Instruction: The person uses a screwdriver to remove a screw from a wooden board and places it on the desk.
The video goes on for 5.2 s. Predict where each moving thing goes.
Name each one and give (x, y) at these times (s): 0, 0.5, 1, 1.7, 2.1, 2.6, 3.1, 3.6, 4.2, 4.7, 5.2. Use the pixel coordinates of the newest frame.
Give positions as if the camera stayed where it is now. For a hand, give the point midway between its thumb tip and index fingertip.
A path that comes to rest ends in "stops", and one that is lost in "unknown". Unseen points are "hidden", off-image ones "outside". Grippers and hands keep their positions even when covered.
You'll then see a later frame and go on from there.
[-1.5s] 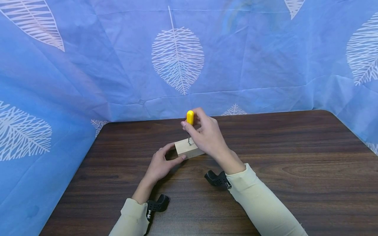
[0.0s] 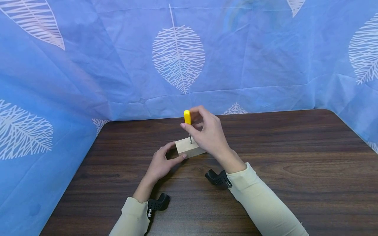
yellow-handled screwdriver: (189, 125) (190, 123) (189, 122) (192, 123) (189, 126) (189, 125) (187, 125) (186, 125) (195, 122) (249, 147) (271, 162)
right hand: (188, 120) (189, 116) (189, 116) (189, 118) (185, 121) (187, 121) (185, 122) (185, 122) (197, 116) (250, 137) (271, 150)

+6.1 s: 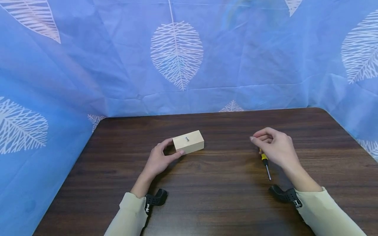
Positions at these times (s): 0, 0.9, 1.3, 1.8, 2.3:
small metal screw: (187, 139) (186, 138) (195, 134) (223, 149) (224, 151)
right hand: (256, 138) (188, 138) (199, 133) (229, 147) (232, 150)

